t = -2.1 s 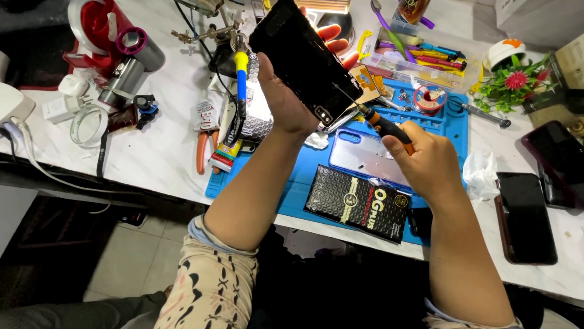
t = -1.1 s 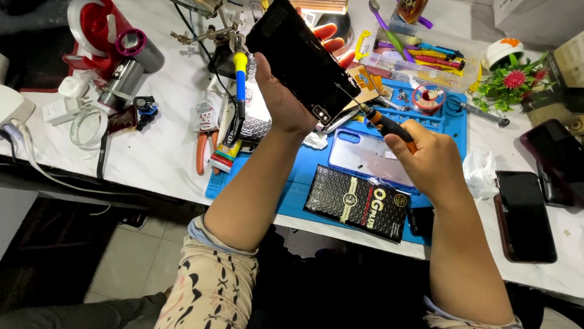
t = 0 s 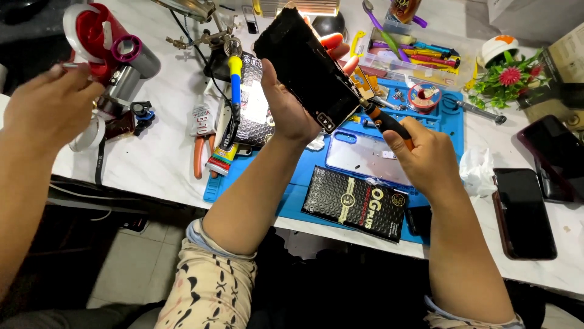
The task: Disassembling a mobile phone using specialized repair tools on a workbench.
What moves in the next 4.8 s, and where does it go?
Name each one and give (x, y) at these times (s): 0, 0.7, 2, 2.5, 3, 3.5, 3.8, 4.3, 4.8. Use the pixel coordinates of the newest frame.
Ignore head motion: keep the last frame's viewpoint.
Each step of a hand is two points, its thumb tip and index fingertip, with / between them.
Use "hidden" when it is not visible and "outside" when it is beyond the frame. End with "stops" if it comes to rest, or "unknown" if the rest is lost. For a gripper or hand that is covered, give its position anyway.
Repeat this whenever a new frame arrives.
black smartphone: (307, 69) (328, 80) stops
left hand: (264, 61)/(322, 34) (295, 68)/(348, 39) (298, 68)/(354, 45) stops

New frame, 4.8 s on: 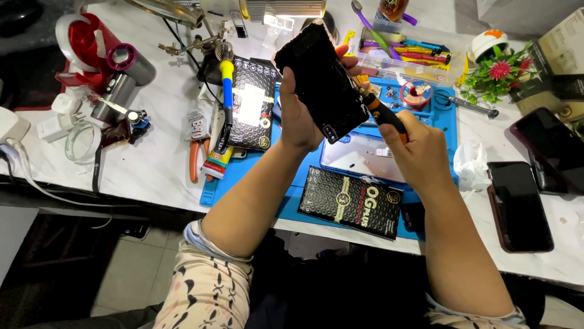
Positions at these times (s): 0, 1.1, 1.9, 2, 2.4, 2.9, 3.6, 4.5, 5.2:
black smartphone: (320, 81) (319, 80) (330, 86) (332, 89) (347, 103) (351, 104) (346, 101) (345, 98) (340, 100)
orange and black rotary tool: (385, 116) (385, 116) (380, 118) (385, 117) (385, 114) (393, 111) (390, 112) (416, 100) (434, 95)
left hand: (288, 69)/(344, 49) (283, 64)/(339, 48) (290, 60)/(353, 53) (292, 60)/(354, 53) (322, 61)/(370, 72) (327, 60)/(369, 77) (318, 57)/(354, 70) (315, 55)/(366, 54) (309, 56)/(360, 53)
right hand: (384, 126)/(397, 141) (384, 125)/(397, 142) (379, 128)/(393, 134) (382, 125)/(398, 136) (380, 122)/(393, 128) (387, 118)/(399, 125) (385, 119)/(396, 125) (395, 127)/(409, 99) (397, 136)/(429, 80)

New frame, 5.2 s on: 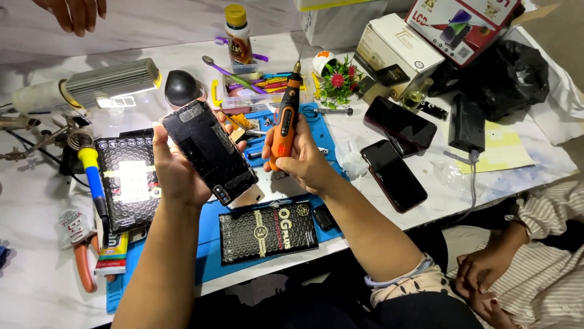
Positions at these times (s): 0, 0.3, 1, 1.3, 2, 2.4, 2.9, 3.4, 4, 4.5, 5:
black smartphone: (209, 153) (207, 153) (205, 153) (204, 152) (191, 147) (191, 147) (190, 145) (193, 145) (199, 145) stops
orange and black rotary tool: (287, 121) (280, 124) (275, 129) (272, 133) (251, 151) (248, 156) (254, 150) (248, 153) stops
left hand: (160, 126)/(208, 109) (147, 135)/(203, 115) (150, 131)/(208, 116) (149, 130)/(211, 117) (136, 137)/(185, 112) (138, 137)/(192, 111) (134, 134)/(188, 108) (140, 135)/(195, 109) (143, 137)/(202, 107) (146, 139)/(201, 111) (135, 137)/(194, 107)
right hand: (275, 164)/(279, 110) (272, 167)/(275, 118) (272, 173)/(267, 127) (272, 176)/(265, 130) (257, 172)/(249, 154) (252, 165)/(248, 157) (263, 186)/(249, 151) (253, 176)/(247, 154) (250, 166)/(251, 151) stops

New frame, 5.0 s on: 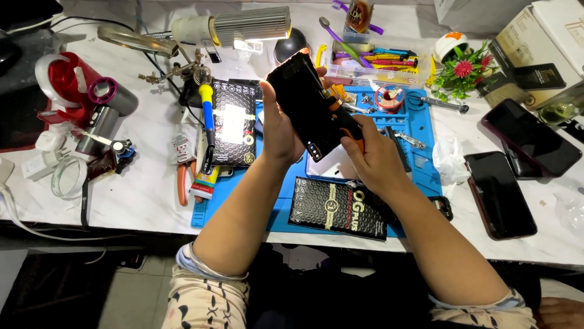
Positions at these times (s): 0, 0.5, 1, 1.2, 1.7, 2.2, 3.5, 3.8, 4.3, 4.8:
left hand: (257, 82)/(315, 64) (260, 85)/(318, 70) (262, 87)/(318, 71) (261, 88)/(316, 71) (260, 85)/(316, 69) (256, 83)/(315, 67) (256, 80)/(313, 58) (274, 77)/(313, 61) stops

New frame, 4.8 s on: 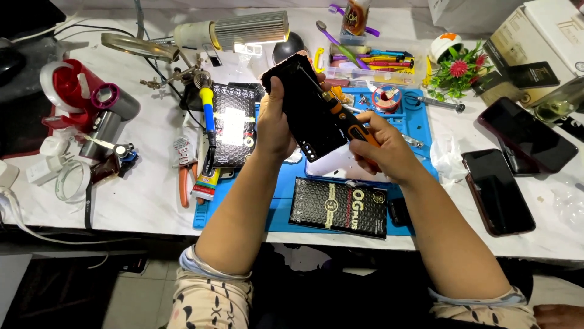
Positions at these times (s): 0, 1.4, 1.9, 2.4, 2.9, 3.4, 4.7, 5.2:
black smartphone: (304, 107) (308, 112) (304, 113) (297, 116) (296, 118) (296, 118) (296, 116) (293, 120)
orange and black rotary tool: (354, 128) (359, 117) (366, 117) (368, 115) (369, 118) (369, 119) (372, 116) (377, 117)
left hand: (274, 78)/(311, 73) (283, 78)/(314, 73) (281, 74)/(305, 87) (287, 74)/(305, 94) (289, 75)/(302, 93) (288, 75)/(303, 93) (287, 79)/(306, 86) (288, 85)/(307, 91)
right hand: (351, 143)/(350, 126) (357, 132)/(359, 118) (363, 130)/(367, 114) (366, 129)/(368, 113) (365, 130)/(368, 114) (367, 130)/(369, 113) (369, 130)/(374, 108) (374, 130)/(376, 108)

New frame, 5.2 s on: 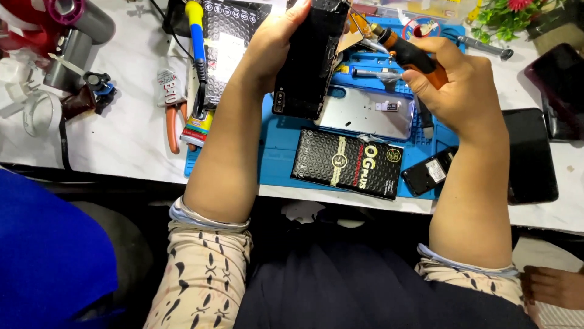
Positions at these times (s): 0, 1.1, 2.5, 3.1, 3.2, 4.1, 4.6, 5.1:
black smartphone: (308, 55) (305, 61) (304, 59) (313, 60) (313, 57) (318, 63) (316, 58) (318, 58)
orange and black rotary tool: (414, 58) (414, 66) (411, 62) (409, 58) (420, 44) (402, 55) (391, 59) (390, 60)
left hand: (307, 3)/(330, 14) (312, 11)/(324, 29) (309, 7)/(322, 23) (313, 1)/(341, 27) (314, 2)/(342, 27) (322, 48)/(345, 38) (312, 2)/(353, 27) outside/(356, 35)
right hand: (407, 75)/(414, 46) (412, 84)/(416, 62) (411, 81)/(414, 59) (405, 72)/(410, 46) (409, 63)/(419, 41) (394, 73)/(405, 47) (386, 76)/(394, 53) (386, 78)/(394, 53)

